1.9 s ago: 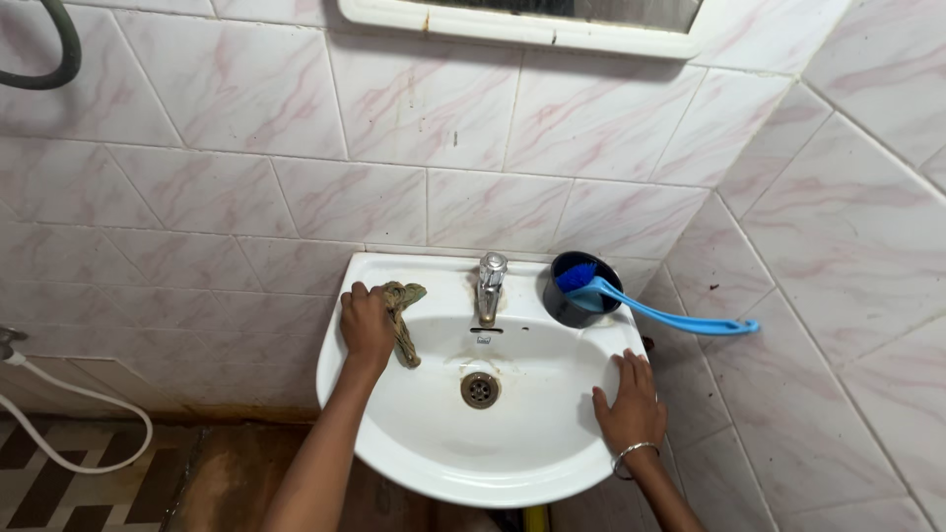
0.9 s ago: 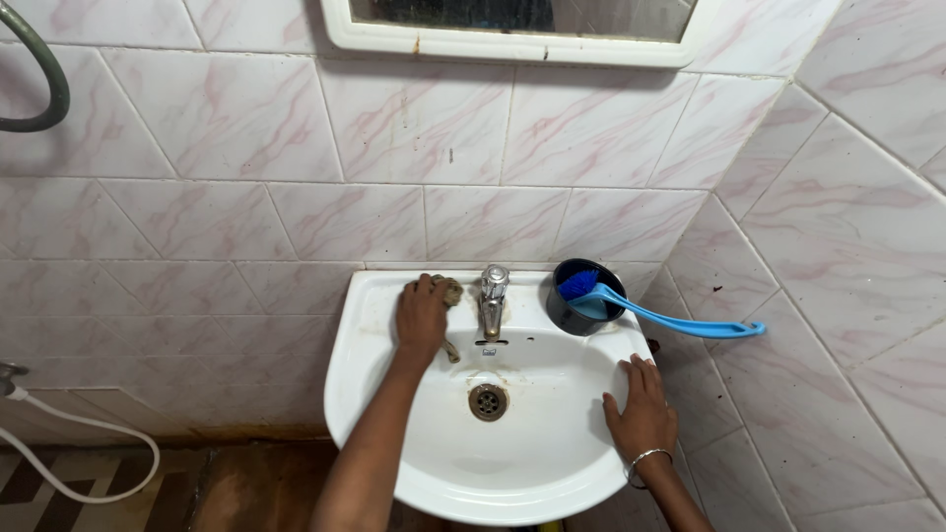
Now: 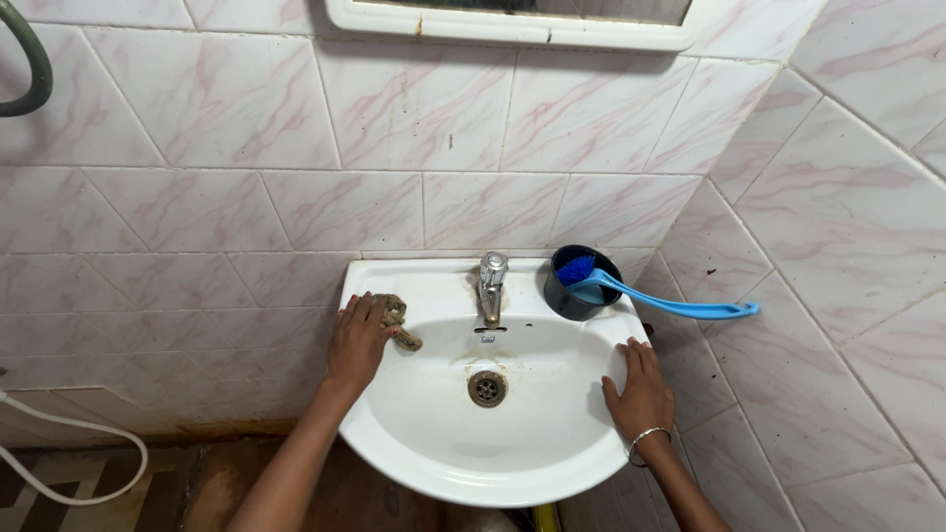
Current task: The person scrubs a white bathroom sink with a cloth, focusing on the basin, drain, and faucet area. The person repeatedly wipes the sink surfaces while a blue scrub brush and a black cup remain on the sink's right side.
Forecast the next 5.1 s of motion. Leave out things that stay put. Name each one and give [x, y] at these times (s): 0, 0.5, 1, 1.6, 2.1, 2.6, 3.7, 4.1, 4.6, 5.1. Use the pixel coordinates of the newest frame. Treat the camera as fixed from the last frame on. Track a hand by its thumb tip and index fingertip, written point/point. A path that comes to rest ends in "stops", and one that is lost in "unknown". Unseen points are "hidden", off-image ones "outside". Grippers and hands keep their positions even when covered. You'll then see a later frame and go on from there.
olive-brown cleaning cloth: [390, 315] [474, 297] [398, 318] [504, 354] [440, 303] [408, 278] [400, 317] [367, 400] [357, 389] [373, 331]
left hand: [394, 331]/[382, 300] [473, 305]/[473, 280] [387, 335]/[396, 311] [484, 369]/[500, 337] [394, 330]/[372, 288] [380, 313]/[366, 282] [381, 307]/[369, 280] [379, 303]/[375, 281] [382, 299]/[378, 282] [364, 287]/[353, 270]
right hand: [607, 383]/[625, 348] [610, 383]/[627, 347] [611, 381]/[626, 350] [518, 356]/[512, 349] [451, 322]/[449, 289] [389, 294]/[392, 269] [413, 331]/[391, 315] [386, 417]/[358, 393] [358, 421]/[346, 389] [366, 352]/[358, 335]

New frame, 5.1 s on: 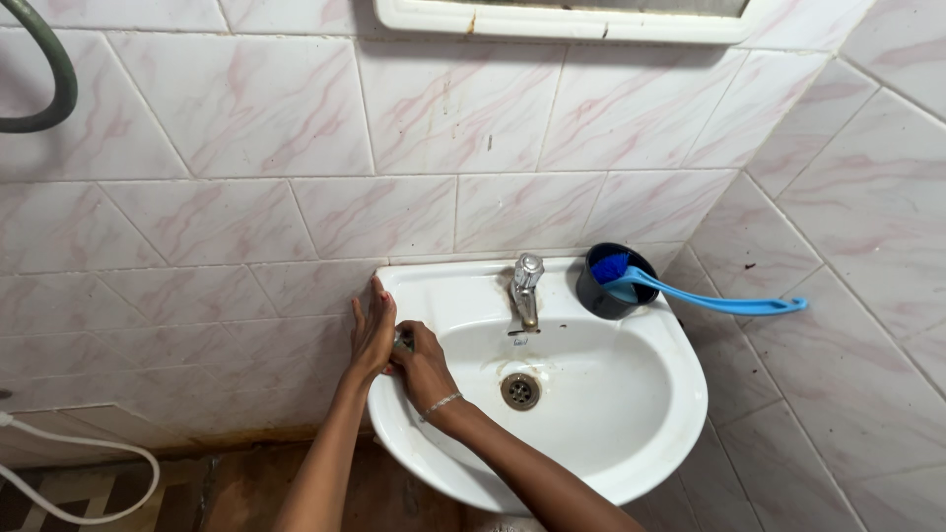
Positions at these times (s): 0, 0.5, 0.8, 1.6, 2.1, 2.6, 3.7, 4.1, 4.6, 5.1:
olive-brown cleaning cloth: [402, 340] [401, 292] [418, 315] [470, 282] [422, 313] [434, 327] [406, 435] [442, 455] [552, 455] [459, 444]
left hand: [391, 294]/[374, 277] [405, 299]/[377, 274] [409, 299]/[382, 274] [409, 303]/[386, 278] [410, 301]/[389, 276] [414, 302]/[393, 277] [427, 317]/[415, 290] [441, 337]/[412, 289] stops
right hand: [396, 362]/[388, 345] [402, 294]/[392, 284] [416, 331]/[409, 317] [469, 290]/[462, 278] [413, 334]/[407, 316] [429, 351]/[418, 328] [411, 452]/[394, 428] [415, 467]/[424, 413] [533, 460]/[533, 465] [432, 463]/[446, 451]

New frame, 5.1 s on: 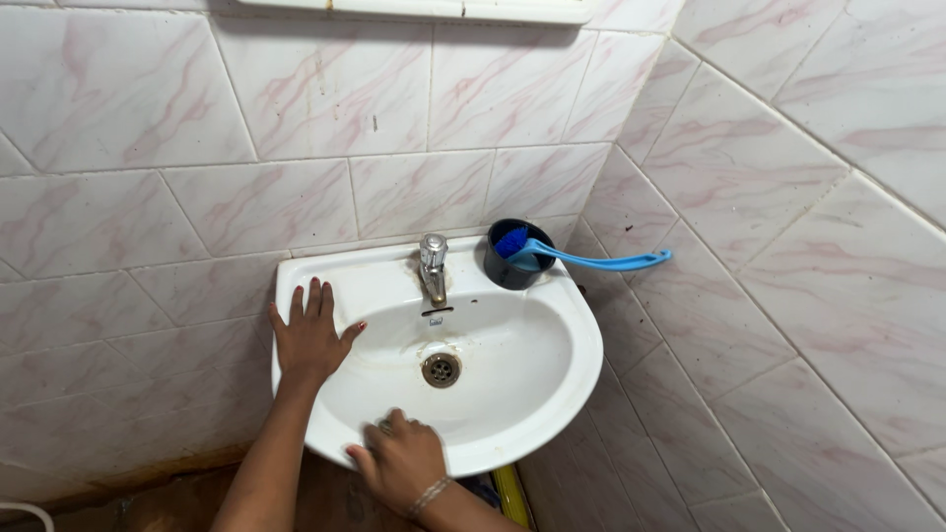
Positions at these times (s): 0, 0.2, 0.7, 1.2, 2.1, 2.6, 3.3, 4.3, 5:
olive-brown cleaning cloth: [381, 432] [479, 425] [550, 310] [563, 349] [440, 409] [423, 397] [371, 407] [460, 363] [472, 379]
left hand: [362, 328]/[324, 287] [361, 328]/[322, 288] [361, 327]/[324, 286] [365, 324]/[328, 283] [372, 318]/[333, 278] [375, 320]/[337, 277] stops
right hand: [354, 453]/[370, 440] [467, 452]/[469, 444] [568, 331]/[550, 311] [526, 385]/[547, 386] [412, 432]/[406, 432] [414, 422]/[412, 398] [380, 421]/[358, 407] [488, 380]/[467, 362] [492, 403]/[482, 400]

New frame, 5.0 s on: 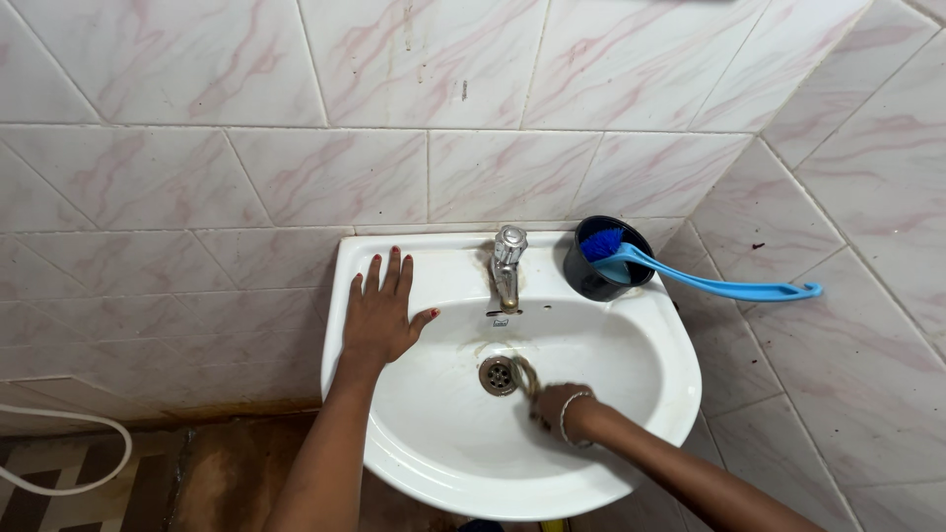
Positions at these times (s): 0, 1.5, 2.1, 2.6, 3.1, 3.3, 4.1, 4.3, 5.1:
olive-brown cleaning cloth: [529, 387] [628, 435] [643, 297] [647, 277] [654, 322] [650, 303] [637, 316] [642, 337] [678, 390]
right hand: [549, 420]/[537, 412] [634, 471]/[616, 435] [650, 319]/[640, 294] [639, 288]/[628, 276] [659, 364]/[646, 333] [655, 340]/[646, 307] [658, 344]/[620, 327] [665, 366]/[634, 344] [707, 371]/[684, 370]

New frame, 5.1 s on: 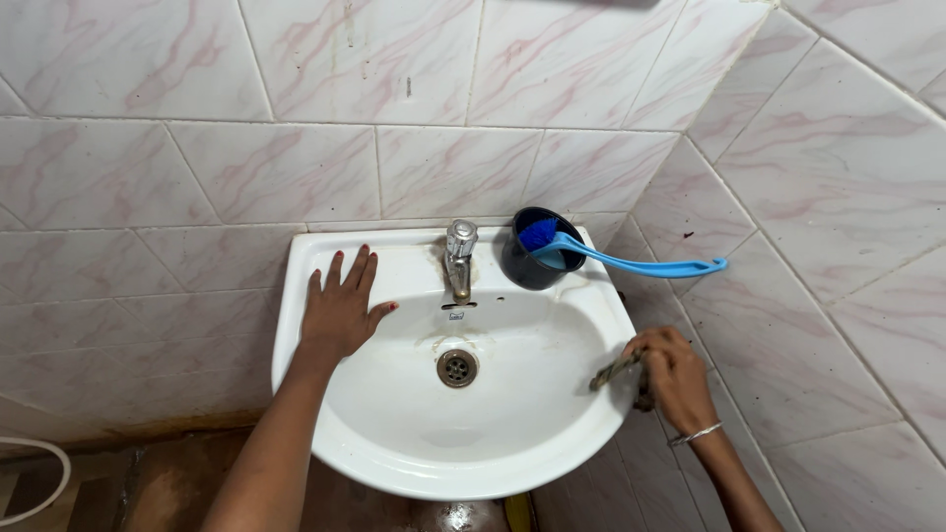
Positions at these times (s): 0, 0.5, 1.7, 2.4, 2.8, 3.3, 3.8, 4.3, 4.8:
olive-brown cleaning cloth: [627, 369] [610, 347] [607, 350] [573, 396] [429, 446] [500, 409] [464, 446] [527, 393] [575, 351]
right hand: [651, 350]/[631, 351] [595, 351]/[603, 320] [592, 375]/[595, 329] [572, 406]/[578, 381] [419, 445]/[419, 432] [485, 421]/[499, 414] [459, 456]/[449, 451] [559, 328]/[549, 325] [572, 368]/[573, 365]

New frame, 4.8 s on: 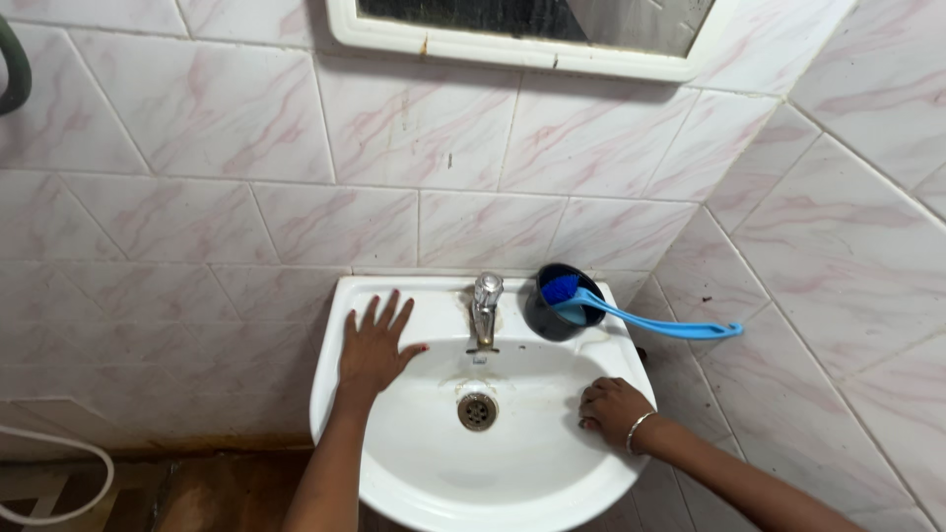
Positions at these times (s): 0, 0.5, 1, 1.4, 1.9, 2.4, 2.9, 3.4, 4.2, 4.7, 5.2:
olive-brown cleaning cloth: [590, 406] [582, 467] [604, 352] [619, 407] [603, 447] [482, 511] [610, 348] [576, 467] [512, 508] hidden hidden
left hand: [426, 345]/[406, 297] [378, 379]/[366, 336] [381, 389]/[359, 339] [382, 387]/[363, 337] [371, 385]/[363, 336] [373, 383]/[364, 335] [370, 380]/[364, 336] [370, 372]/[366, 330] [377, 366]/[370, 331] [343, 315]/[331, 290] [338, 311]/[321, 286]
right hand: [586, 423]/[587, 420] [586, 486]/[575, 469] [607, 360]/[600, 341] [610, 415]/[606, 396] [601, 448]/[601, 444] [485, 525]/[479, 504] [612, 362]/[602, 335] [592, 473]/[576, 458] [522, 528]/[498, 504] [319, 416]/[309, 396] [328, 393]/[318, 369]

